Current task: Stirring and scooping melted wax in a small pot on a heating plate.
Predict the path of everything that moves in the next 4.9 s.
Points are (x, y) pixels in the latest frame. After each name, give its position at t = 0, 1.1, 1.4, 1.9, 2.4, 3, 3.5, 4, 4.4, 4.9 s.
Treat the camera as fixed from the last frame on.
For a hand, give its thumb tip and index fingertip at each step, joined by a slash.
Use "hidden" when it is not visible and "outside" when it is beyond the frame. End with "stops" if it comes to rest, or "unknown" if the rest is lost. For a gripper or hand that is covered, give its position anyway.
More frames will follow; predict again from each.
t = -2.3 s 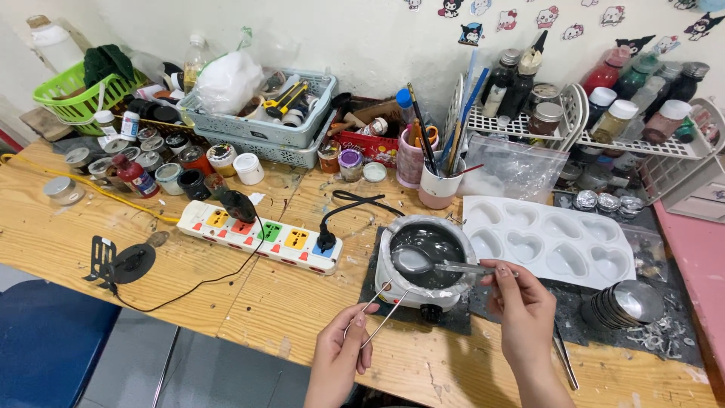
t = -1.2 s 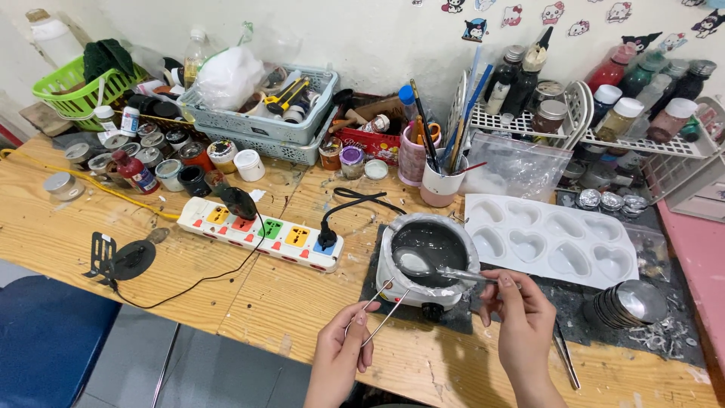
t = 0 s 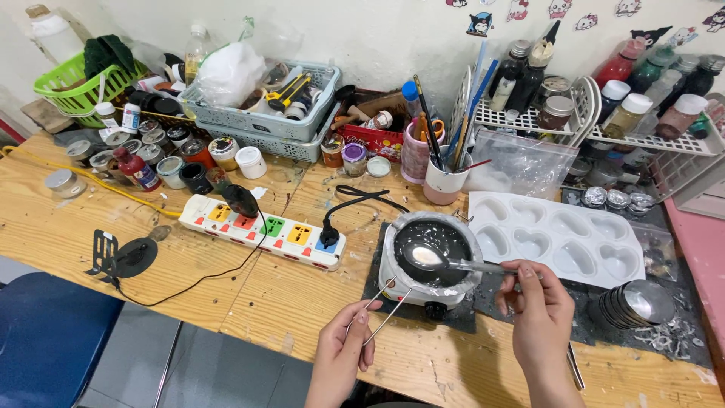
metal spoon: (455, 264) (464, 259) (467, 256) (454, 269) (476, 246) (457, 237) (430, 232) (443, 224) (470, 232) (473, 268)
right hand: (526, 268)/(507, 266) (502, 286)/(489, 270) (490, 279)/(482, 267) (523, 269)/(501, 267) (519, 252)/(506, 247) (464, 220)/(469, 213) (439, 230)/(431, 221) (484, 233)/(457, 228) (519, 239)/(489, 226) (503, 271)/(492, 261)

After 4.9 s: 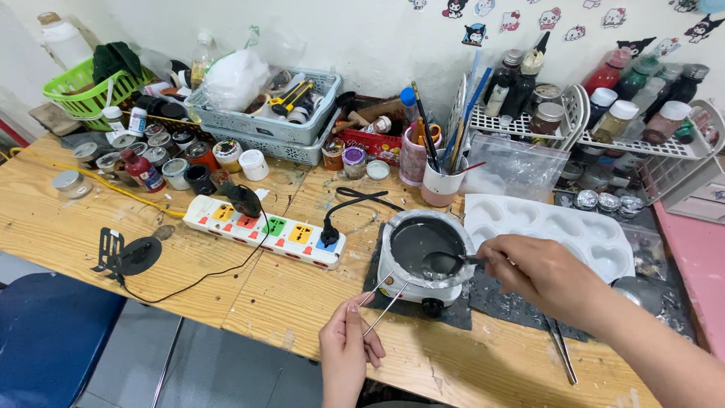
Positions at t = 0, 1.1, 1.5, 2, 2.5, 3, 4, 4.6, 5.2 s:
metal spoon: (466, 261) (479, 242) (502, 263) (508, 253) (501, 255) (512, 262) (500, 275) (492, 255) (503, 274)
right hand: (494, 263)/(484, 255) (529, 255)/(516, 249) (543, 279)/(537, 276) (547, 276)/(541, 269) (549, 281)/(544, 274) (567, 291)/(559, 285) (552, 299)/(547, 293) (530, 268)/(525, 265) (536, 294)/(534, 293)

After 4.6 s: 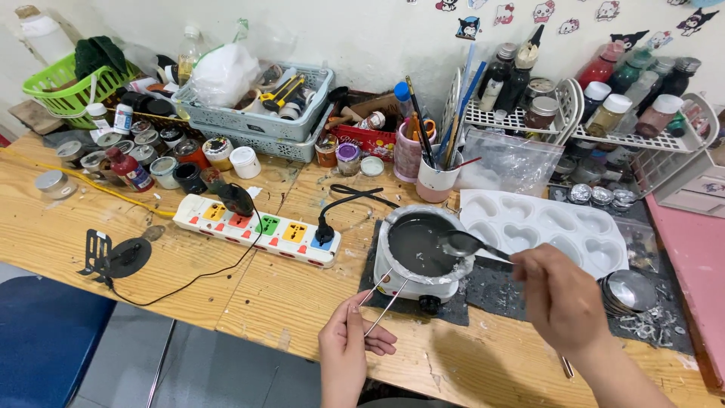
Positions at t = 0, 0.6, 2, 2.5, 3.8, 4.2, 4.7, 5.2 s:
metal spoon: (489, 250) (500, 271) (437, 245) (443, 243) (459, 254) (444, 258) (451, 264) (446, 267)
right hand: (528, 264)/(522, 261) (534, 289)/(531, 288) (460, 254)/(450, 247) (464, 260)/(456, 249) (485, 264)/(479, 254) (477, 275)/(467, 261) (480, 275)/(472, 265) (473, 286)/(464, 272)

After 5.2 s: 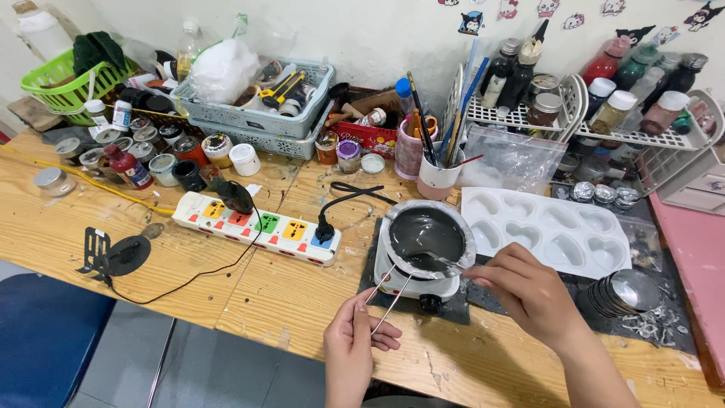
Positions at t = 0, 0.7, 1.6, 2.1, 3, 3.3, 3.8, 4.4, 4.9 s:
metal spoon: (449, 265) (448, 270) (448, 270) (448, 270) (448, 270) (448, 270) (448, 270) (463, 241) (447, 239)
left hand: (362, 304)/(377, 291) (360, 303)/(376, 291) (360, 303)/(375, 291) (360, 304)/(375, 291) (359, 304)/(373, 290) (359, 305)/(373, 291) (360, 304)/(374, 291) (395, 327)/(402, 309) (413, 335)/(420, 317)
right hand: (476, 285)/(467, 270) (499, 334)/(516, 319) (438, 327)/(424, 304) (429, 329)/(420, 305) (435, 328)/(430, 306) (432, 326)/(424, 307) (460, 323)/(482, 307) (496, 245)/(492, 238) (505, 225)/(492, 230)

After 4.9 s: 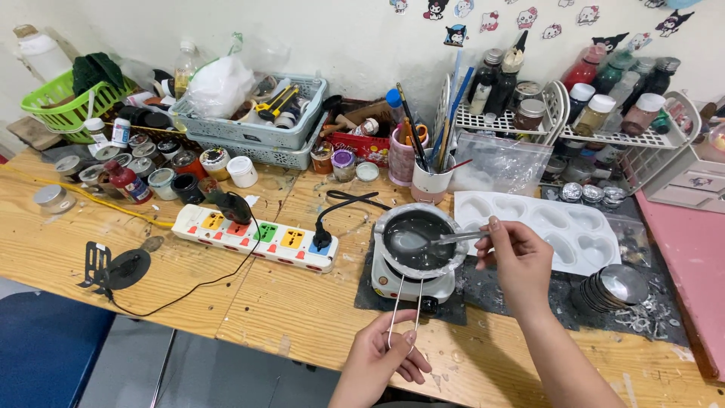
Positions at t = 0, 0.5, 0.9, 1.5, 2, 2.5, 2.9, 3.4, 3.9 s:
metal spoon: (441, 240) (457, 241) (446, 236) (456, 241) (453, 230) (455, 251) (441, 269) (440, 270) (434, 260)
left hand: (411, 333)/(417, 317) (416, 339)/(422, 319) (418, 341)/(422, 319) (419, 341)/(423, 318) (412, 326)/(428, 316) (426, 317)/(456, 330) (436, 321)/(457, 339) (428, 324)/(444, 342) (415, 324)/(428, 343)
right hand: (494, 223)/(483, 229) (479, 228)/(476, 232) (497, 219)/(489, 224) (484, 223)/(475, 231) (478, 249)/(472, 236) (484, 274)/(474, 257) (477, 296)/(469, 283) (464, 302)/(461, 286) (449, 293)/(452, 277)

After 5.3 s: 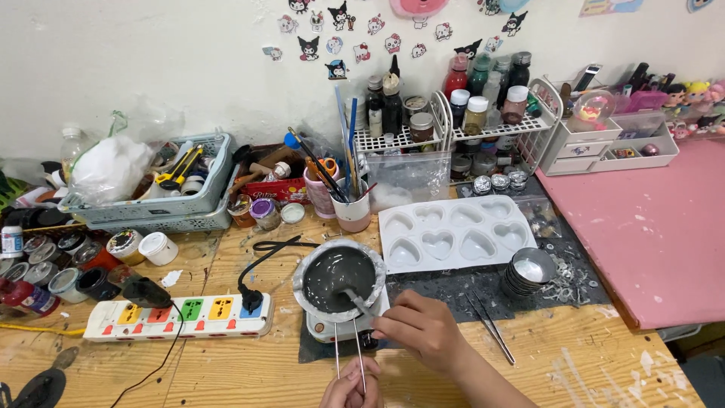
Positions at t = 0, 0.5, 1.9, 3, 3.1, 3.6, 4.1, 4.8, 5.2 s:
metal spoon: (357, 301) (346, 309) (362, 277) (343, 251) (338, 249) (319, 248) (348, 257) (320, 246) (299, 264)
left hand: (353, 372)/(375, 372) (355, 371)/(376, 372) (299, 365)/(311, 345) (307, 365)/(337, 342) (312, 368)/(339, 341) stops
right hand: (376, 336)/(375, 321) (368, 342)/(363, 324) (398, 288)/(389, 282) (335, 223)/(348, 225) (331, 221)/(344, 222) (309, 226)/(319, 224) (340, 226)/(347, 224) (289, 208)/(305, 206) (280, 245)/(289, 238)

